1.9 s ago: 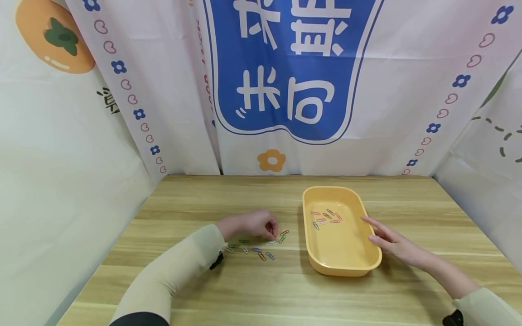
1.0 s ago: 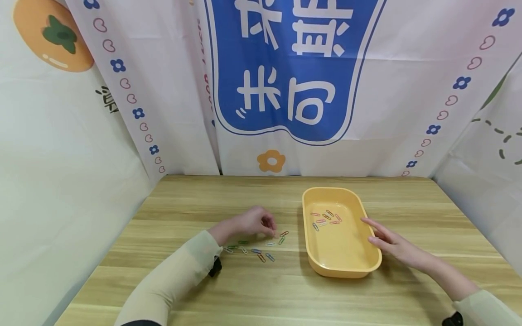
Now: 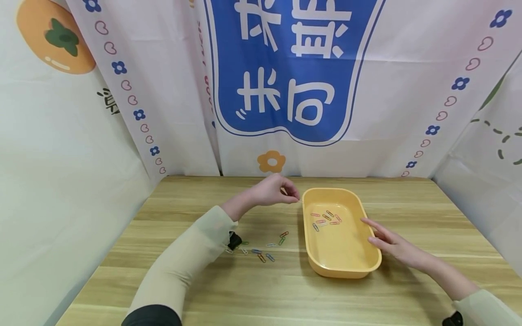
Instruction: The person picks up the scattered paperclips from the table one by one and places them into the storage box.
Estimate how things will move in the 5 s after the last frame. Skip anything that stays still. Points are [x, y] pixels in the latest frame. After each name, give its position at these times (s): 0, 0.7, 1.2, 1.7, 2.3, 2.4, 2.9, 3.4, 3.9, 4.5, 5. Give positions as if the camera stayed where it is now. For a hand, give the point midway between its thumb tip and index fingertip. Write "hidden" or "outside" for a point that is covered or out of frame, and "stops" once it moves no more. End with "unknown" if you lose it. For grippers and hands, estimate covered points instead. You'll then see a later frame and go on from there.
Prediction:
pink paperclip: [300, 199] [324, 194] [332, 205] [334, 218] hidden hidden hidden hidden hidden hidden hidden
left hand: [291, 201] [314, 194] [322, 204] [325, 217] [317, 212] [312, 211] [284, 218] [276, 232] stops

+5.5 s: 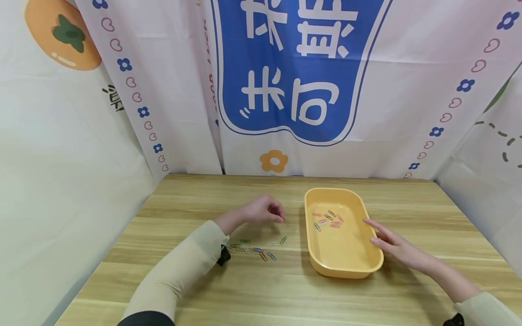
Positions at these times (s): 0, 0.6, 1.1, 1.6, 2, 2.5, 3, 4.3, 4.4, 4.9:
brown paperclip: [285, 223] [304, 209] [323, 200] [336, 206] [345, 217] [348, 236] stops
left hand: [276, 221] [294, 208] [313, 200] [326, 205] [336, 216] [331, 214] [310, 210] [278, 239] stops

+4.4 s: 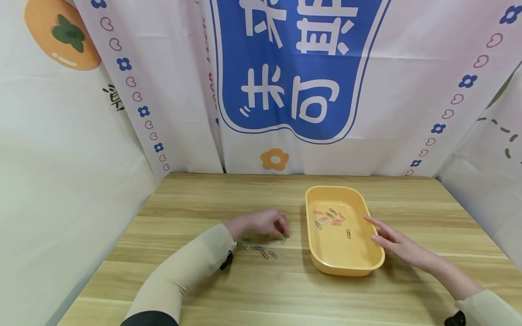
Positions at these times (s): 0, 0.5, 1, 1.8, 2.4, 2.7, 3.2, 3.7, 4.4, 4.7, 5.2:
green paperclip: [285, 239] [285, 240] [285, 242] [286, 239] [282, 231] [282, 216] [299, 201] [318, 203] [334, 214] [335, 220] [334, 233]
left hand: [278, 238] [277, 239] [276, 239] [276, 239] [273, 230] [273, 216] [290, 202] [308, 202] [323, 212] stops

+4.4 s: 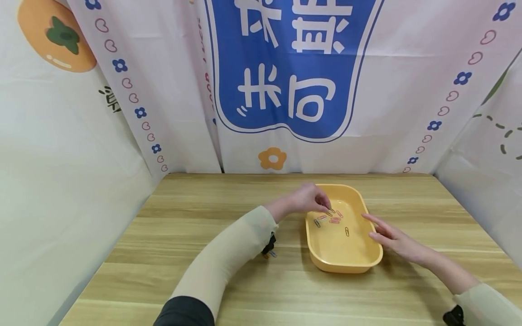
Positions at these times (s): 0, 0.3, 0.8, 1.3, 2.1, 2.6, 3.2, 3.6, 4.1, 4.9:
green paperclip: [332, 213] [333, 218] [332, 232] stops
white paperclip: [272, 241] [272, 241] [272, 241] [272, 241] [272, 241] [272, 241] [272, 242] [272, 242] [271, 242] [273, 220]
left hand: [321, 211] [324, 217] [322, 214] [296, 215] [263, 235] [264, 241] [264, 241] [264, 241] [262, 242] [264, 221]

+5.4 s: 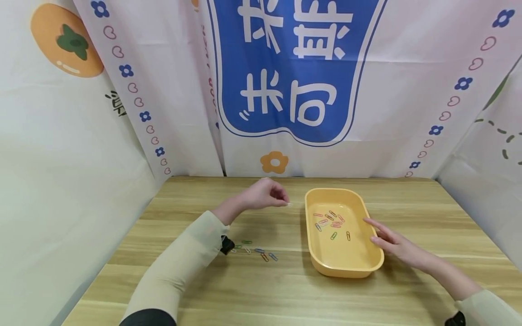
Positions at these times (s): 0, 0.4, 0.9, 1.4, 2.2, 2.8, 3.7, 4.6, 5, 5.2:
white paperclip: [289, 204] [305, 192] [321, 192] [330, 212] [326, 229] stops
green paperclip: [246, 242] [246, 242] [246, 242] [246, 242] [246, 242] [246, 242] [246, 242] [247, 243] [251, 235] [262, 231]
left hand: [280, 204] [295, 192] [311, 193] [320, 211] [306, 216] [259, 226] [239, 241] [238, 240] [244, 233] [254, 230]

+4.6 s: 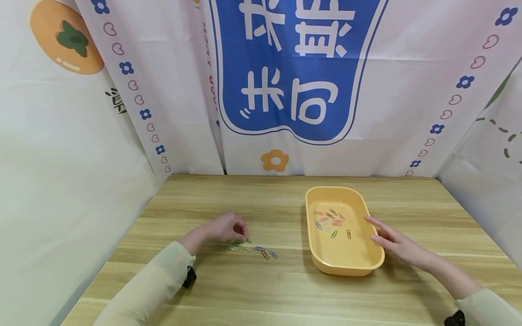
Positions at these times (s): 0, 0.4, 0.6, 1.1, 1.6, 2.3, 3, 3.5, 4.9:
green paperclip: [248, 241] [252, 233] [263, 229] [289, 219] [315, 200] [332, 197] [325, 216] stops
left hand: [239, 239] [245, 232] [254, 228] [280, 219] [307, 199] [322, 196] [323, 197] [303, 198] [226, 242]

